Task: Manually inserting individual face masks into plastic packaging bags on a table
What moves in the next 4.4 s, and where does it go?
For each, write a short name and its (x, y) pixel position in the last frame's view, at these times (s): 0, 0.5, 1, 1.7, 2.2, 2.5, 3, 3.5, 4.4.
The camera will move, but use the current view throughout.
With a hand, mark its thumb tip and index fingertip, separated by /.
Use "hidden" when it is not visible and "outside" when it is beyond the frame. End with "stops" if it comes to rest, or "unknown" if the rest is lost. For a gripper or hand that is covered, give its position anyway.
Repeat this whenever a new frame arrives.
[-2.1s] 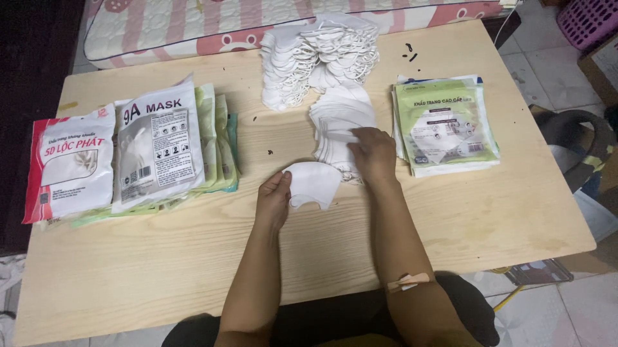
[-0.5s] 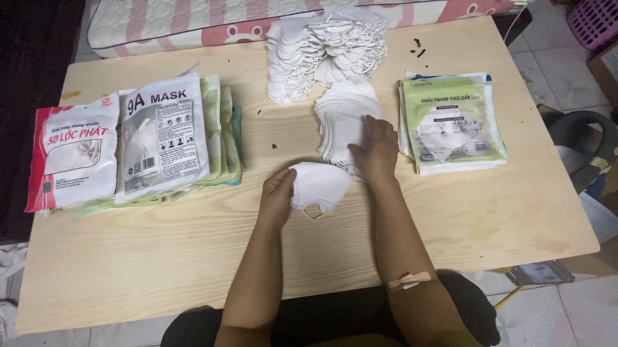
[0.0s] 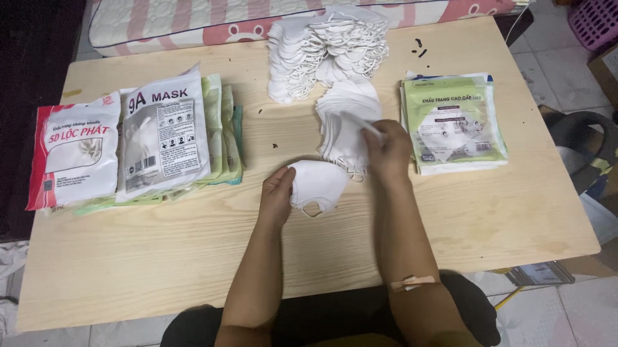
white face mask: (357, 135) (322, 178) hidden hidden hidden hidden hidden hidden hidden
white face mask: hidden hidden hidden (350, 141) (350, 141) (348, 142) (355, 140) (323, 179) hidden
right hand: (364, 133)/(371, 127) (322, 171)/(325, 164) (339, 138)/(342, 133) (356, 143)/(367, 124) (357, 140)/(364, 128) (356, 146)/(363, 132) (361, 144)/(368, 136) (321, 170)/(323, 167) (355, 146)/(364, 128)

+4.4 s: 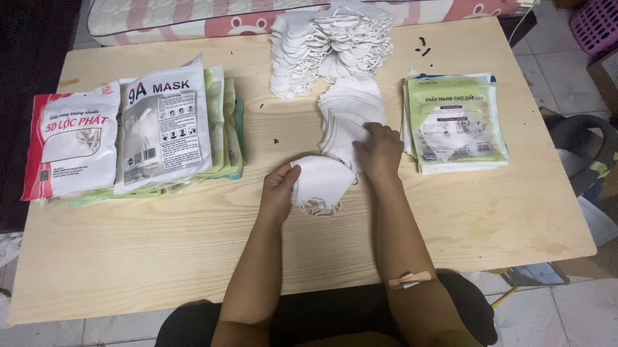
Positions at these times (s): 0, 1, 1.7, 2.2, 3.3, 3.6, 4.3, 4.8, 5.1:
white face mask: (350, 138) (320, 176) hidden hidden hidden hidden hidden hidden hidden
white face mask: hidden hidden (352, 136) (324, 175) hidden hidden hidden hidden hidden
white face mask: hidden hidden hidden hidden (361, 130) (334, 163) hidden hidden hidden
white face mask: hidden hidden hidden hidden hidden hidden hidden (349, 134) (345, 154)
right hand: (357, 145)/(367, 127) (326, 157)/(326, 154) (370, 126)/(368, 121) (329, 161)/(328, 157) (366, 131)/(377, 126) (331, 160)/(336, 147) (337, 145)/(344, 138) (359, 127)/(363, 122) (357, 138)/(359, 132)

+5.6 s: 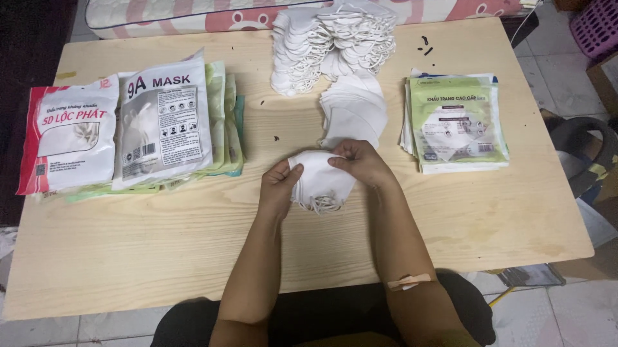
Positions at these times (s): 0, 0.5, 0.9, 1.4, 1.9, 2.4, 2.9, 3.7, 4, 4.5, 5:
white face mask: hidden (349, 131) (356, 142) (325, 174) hidden hidden hidden hidden hidden hidden hidden
white face mask: hidden hidden hidden hidden hidden (348, 133) (362, 130) (324, 172) hidden hidden hidden
white face mask: hidden hidden hidden hidden hidden hidden hidden hidden (345, 130) (353, 131) (325, 167)
left hand: (304, 165)/(303, 157) (299, 163)/(300, 156) (297, 164)/(298, 158) (304, 165)/(301, 156) (299, 163)/(298, 156) (296, 168)/(289, 148) (305, 176)/(306, 164) (295, 165)/(296, 162) (298, 166)/(300, 166) (295, 164)/(297, 164) (291, 160)/(295, 161)
right hand: (330, 161)/(333, 156) (354, 146)/(369, 119) (371, 128)/(373, 123) (332, 158)/(335, 153) (356, 143)/(357, 126) (360, 136)/(367, 117) (380, 125)/(384, 121) (337, 143)/(339, 138) (356, 141)/(370, 114) (373, 126)/(376, 121) (341, 151)/(345, 147)

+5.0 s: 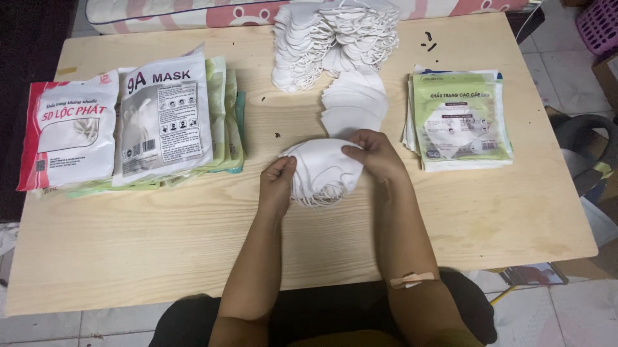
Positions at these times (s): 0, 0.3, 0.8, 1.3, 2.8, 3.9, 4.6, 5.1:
fanned pile of white face masks: (353, 103) (353, 103) (353, 103) (353, 103) (353, 103) (353, 103) (358, 108) (362, 133)
white face mask: hidden hidden (344, 126) (348, 132) (322, 162) hidden hidden hidden
white face mask: hidden hidden hidden hidden (346, 124) (322, 164) hidden hidden
right hand: (343, 148)/(348, 144) (334, 153)/(338, 148) (348, 140)/(367, 108) (363, 125)/(364, 118) (354, 138)/(373, 110) (330, 146)/(333, 144) (334, 100)/(351, 86) (351, 151)/(357, 127)

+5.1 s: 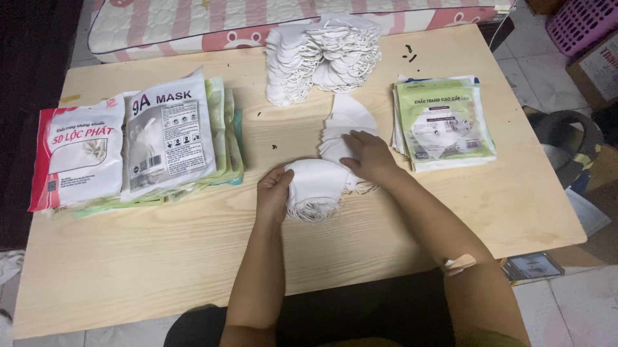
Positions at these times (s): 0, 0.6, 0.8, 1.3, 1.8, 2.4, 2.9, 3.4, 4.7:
stack of white face masks: (316, 188) (298, 189) (298, 190) (318, 188) (313, 185) (307, 200) (307, 199) (310, 199) (313, 190)
white face mask: hidden hidden hidden (349, 144) (360, 157) (324, 183) (320, 184) (318, 185) hidden
left hand: (291, 172)/(291, 168) (271, 168)/(273, 163) (271, 169)/(273, 164) (292, 172)/(292, 172) (289, 170)/(293, 165) (296, 174)/(300, 168) (292, 172)/(296, 165) (294, 175)/(298, 169) (291, 173)/(293, 168)
right hand: (341, 159)/(345, 135) (319, 192)/(307, 157) (305, 189)/(303, 164) (352, 154)/(353, 124) (361, 154)/(372, 140) (320, 176)/(326, 165) (320, 177)/(326, 166) (315, 175)/(321, 165) (328, 153)/(332, 148)

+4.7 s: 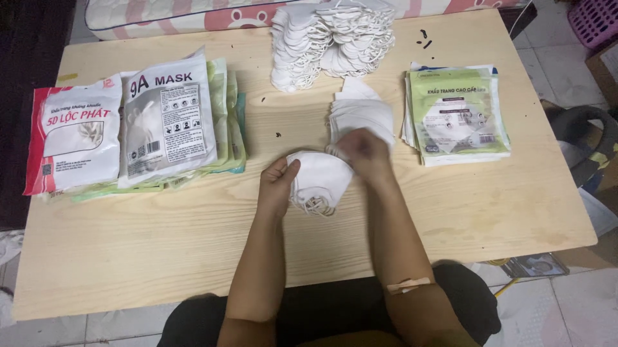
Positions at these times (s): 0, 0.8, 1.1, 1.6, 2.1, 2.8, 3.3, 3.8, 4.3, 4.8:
white face mask: hidden (354, 149) (322, 174) hidden hidden hidden hidden hidden hidden hidden
white face mask: hidden hidden hidden hidden (357, 136) (324, 175) hidden hidden hidden hidden
white face mask: hidden hidden hidden hidden hidden hidden (353, 134) (355, 137) (334, 166) (324, 173)
left hand: (297, 162)/(299, 157) (297, 161)/(299, 155) (295, 160)/(300, 155) (303, 164)/(306, 156) (300, 169)/(310, 162) (300, 163)/(304, 159) stops
right hand: (337, 143)/(341, 137) (360, 144)/(373, 133) (322, 160)/(328, 161) (338, 146)/(342, 136) (367, 136)/(377, 127) (327, 163)/(330, 156) (363, 141)/(380, 118) (365, 130)/(372, 123) (348, 149)/(350, 141) (335, 154)/(339, 148)

